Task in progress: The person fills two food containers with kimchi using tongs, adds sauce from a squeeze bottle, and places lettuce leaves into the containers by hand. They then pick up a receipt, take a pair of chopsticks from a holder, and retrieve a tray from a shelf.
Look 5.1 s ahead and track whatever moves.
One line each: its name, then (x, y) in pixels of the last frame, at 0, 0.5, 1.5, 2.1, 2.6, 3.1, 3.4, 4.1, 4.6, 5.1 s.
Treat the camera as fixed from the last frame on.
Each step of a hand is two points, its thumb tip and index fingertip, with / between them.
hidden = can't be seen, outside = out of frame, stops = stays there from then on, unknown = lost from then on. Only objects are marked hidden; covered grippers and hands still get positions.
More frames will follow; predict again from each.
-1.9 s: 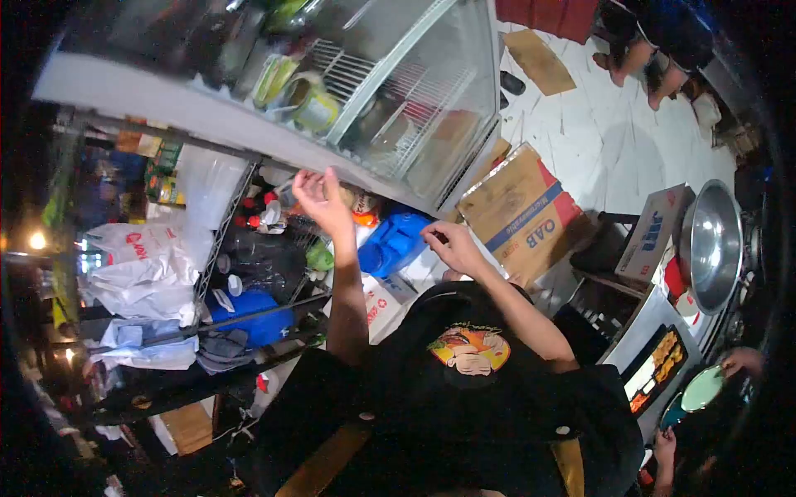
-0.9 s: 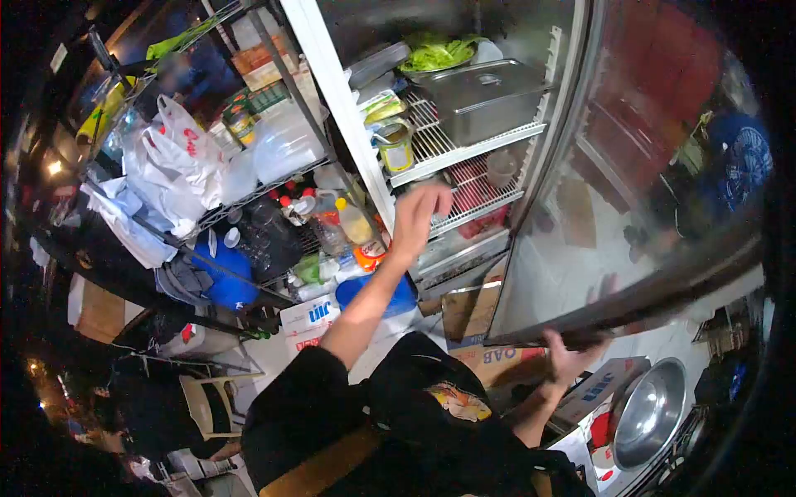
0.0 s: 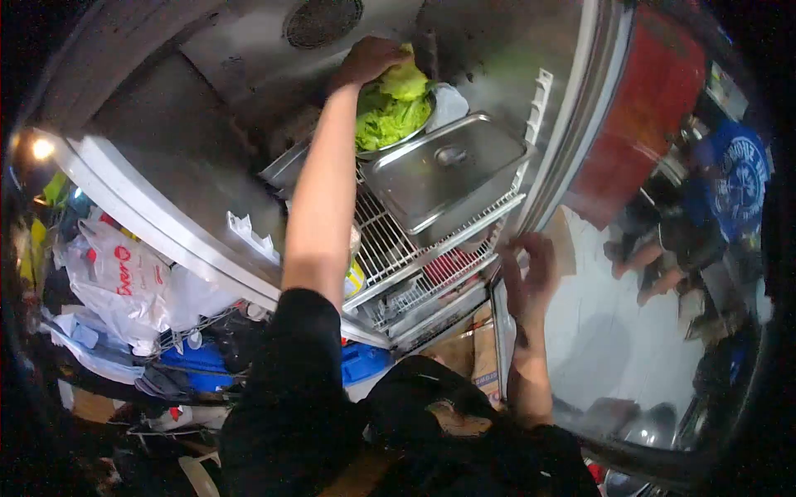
small lettuce leaf: (403, 80) (444, 228) (386, 172) (401, 168) (407, 178) (390, 206) (380, 256) (381, 279) (374, 282) (388, 261)
narrow lettuce leaf: hidden hidden (390, 55) (465, 169) (427, 167) (404, 186) (397, 236) hidden hidden hidden
left hand: (403, 63)/(395, 56) (412, 231)/(408, 224) (367, 181)/(363, 176) (407, 181)/(401, 166) (422, 189)/(413, 171) (416, 237)/(416, 225) (392, 270)/(389, 261) (386, 295)/(381, 280) (382, 300)/(377, 285) (397, 280)/(389, 260)
right hand: (502, 250)/(516, 233) (453, 106)/(444, 99) (404, 50)/(397, 53) (484, 157)/(480, 144) (444, 181)/(450, 169) (420, 207)/(423, 197) (402, 101)/(400, 97) (391, 70)/(385, 65) unknown

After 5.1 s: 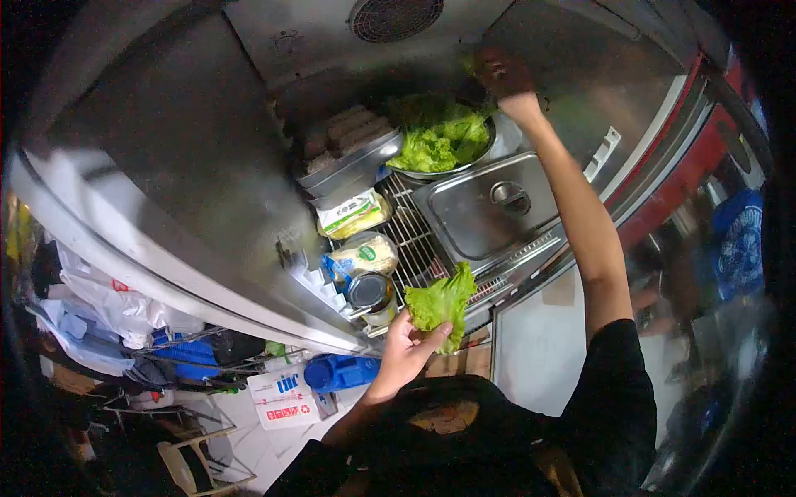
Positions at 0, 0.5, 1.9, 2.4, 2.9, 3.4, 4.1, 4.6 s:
small lettuce leaf: (438, 303) (442, 311) (457, 314) (465, 295) (458, 293) (458, 294) (456, 301) (454, 303)
left hand: (446, 325)/(437, 301) (450, 330)/(440, 306) (462, 334)/(455, 310) (467, 315)/(446, 269) (461, 314)/(442, 282) (459, 316)/(443, 288) (457, 323)/(441, 293) (455, 323)/(441, 296)
right hand: (474, 80)/(469, 64) (406, 152)/(419, 140) (481, 128)/(476, 118) (471, 124)/(473, 120) (462, 108)/(464, 85) (456, 97)/(455, 77) (438, 105)/(439, 104) (461, 106)/(461, 91)

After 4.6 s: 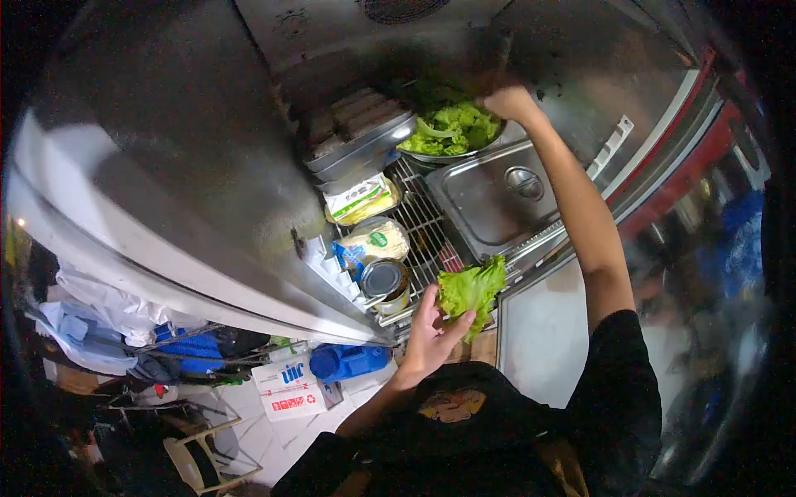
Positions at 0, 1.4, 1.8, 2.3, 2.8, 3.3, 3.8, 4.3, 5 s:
small lettuce leaf: (470, 291) (510, 326) (477, 351) (496, 364) (516, 378) (538, 392) (542, 390) (538, 387) (527, 387)
large lettuce leaf: hidden (501, 87) (526, 179) (549, 422) (531, 405) (576, 422) (586, 415) (580, 414) (576, 409)
left hand: (472, 312)/(457, 284) (509, 347)/(504, 312) (482, 367)/(453, 319) (508, 438)/(516, 418) (523, 448)/(522, 429) (549, 444)/(558, 432) (553, 443)/(567, 430) (551, 439)/(570, 419) (558, 436)/(566, 421)
right hand: (472, 90)/(472, 75) (537, 89)/(542, 88) (568, 219)/(581, 220) (555, 444)/(567, 447) (527, 432)/(537, 437) (563, 454)/(595, 447) (569, 452)/(585, 451) (563, 455)/(579, 454) (572, 446)/(582, 448)

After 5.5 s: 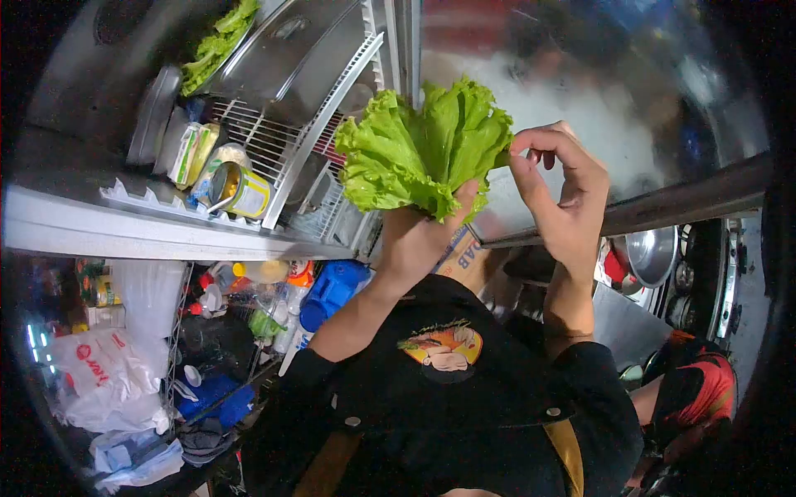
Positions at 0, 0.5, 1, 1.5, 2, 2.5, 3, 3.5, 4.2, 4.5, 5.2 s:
small lettuce leaf: (388, 164) (393, 175) (433, 183) (450, 216) (459, 235) (378, 257) (471, 253) (473, 304) (484, 343) (475, 341) (470, 339)
large lettuce leaf: (463, 137) (454, 157) (446, 172) (457, 211) (462, 233) (381, 255) (471, 257) (474, 304) (484, 342) (476, 341) (471, 339)
left hand: (476, 183)/(465, 153) (457, 204)/(441, 184) (445, 215)/(439, 197) (418, 268)/(413, 259) (460, 256)/(450, 245) (393, 273)/(385, 267) (469, 270)/(468, 267) (469, 316)/(467, 304) (477, 351)/(469, 348) (467, 350)/(461, 345) (462, 348)/(458, 342)
right hand: (514, 163)/(521, 146) (542, 148)/(548, 141) (474, 220)/(481, 212) (487, 268)/(487, 268) (498, 330)/(492, 325) (444, 221)/(446, 224) (471, 298)/(472, 298) (486, 439)/(485, 440) (495, 446)/(497, 443) stops

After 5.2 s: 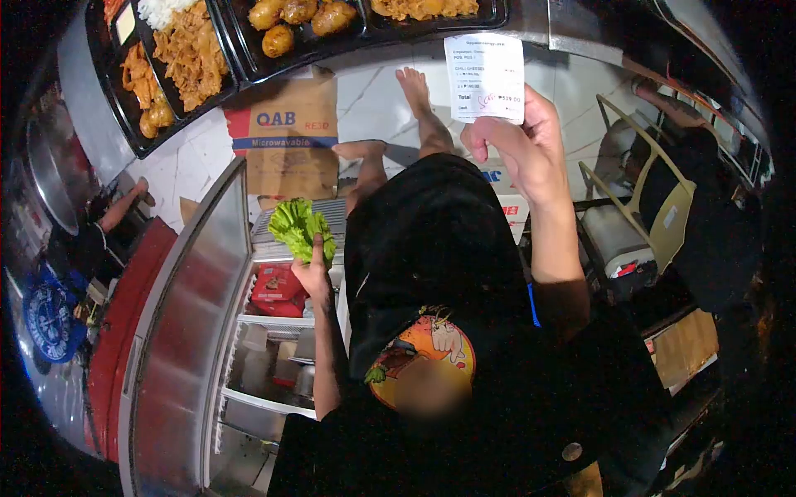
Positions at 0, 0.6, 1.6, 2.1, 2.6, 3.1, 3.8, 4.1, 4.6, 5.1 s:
small lettuce leaf: (300, 229) (299, 228) (283, 230) (137, 250) (76, 222) (100, 57) (66, 176) (42, 166) (118, 70) (97, 85)
narrow lettuce leaf: hidden hidden hidden hidden hidden hidden outside outside (188, 116) (147, 105)
large lettuce leaf: (300, 224) (299, 223) (282, 224) (146, 239) (71, 194) outside outside stops
paper receipt: (485, 78) (487, 78) (490, 75) (529, 49) stops
left hand: (318, 233)/(318, 233) (317, 231)/(318, 232) (303, 236)/(304, 229) (172, 285)/(172, 215) (102, 247)/(81, 196) (120, 67)/(129, 36) (62, 195)/(58, 157) unknown
right hand: (476, 119)/(468, 97) (500, 117)/(460, 107) (487, 119)/(461, 109) (237, 298)/(224, 226) (152, 215)/(152, 178) outside outside outside (195, 84)/(201, 53) (147, 87)/(149, 56)

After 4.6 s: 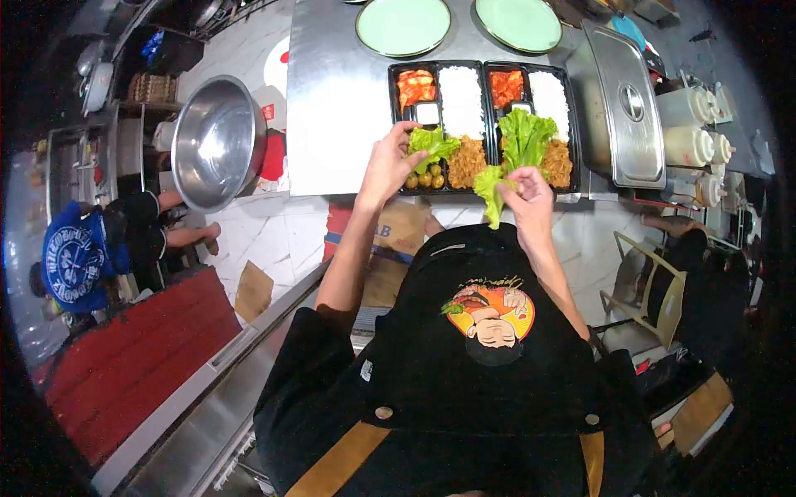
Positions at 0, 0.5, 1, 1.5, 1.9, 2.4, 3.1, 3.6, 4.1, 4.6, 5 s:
small lettuce leaf: (432, 147) (425, 144) (393, 149) (396, 144) (409, 152) (429, 153) (424, 149) (430, 143) (426, 149) stops
narrow lettuce leaf: (491, 191) (451, 175) (430, 160) (424, 160) hidden hidden hidden hidden hidden hidden hidden
left hand: (424, 154)/(420, 127) (410, 149)/(395, 126) (376, 139)/(374, 124) (375, 133)/(378, 119) (382, 142)/(387, 131) (412, 162)/(404, 145) (419, 162)/(420, 147) (418, 161)/(423, 156) (510, 179)/(514, 167) (458, 174)/(456, 163) (448, 301)/(440, 300)
right hand: (499, 184)/(509, 177) (458, 169)/(468, 159) (441, 154)/(447, 145) (452, 152)/(456, 142) (457, 153)/(459, 139) (497, 203)/(497, 196) (446, 144)/(447, 137) (511, 170)/(516, 163) (524, 170)/(530, 173) (580, 200)/(580, 197) (563, 211)/(566, 198)

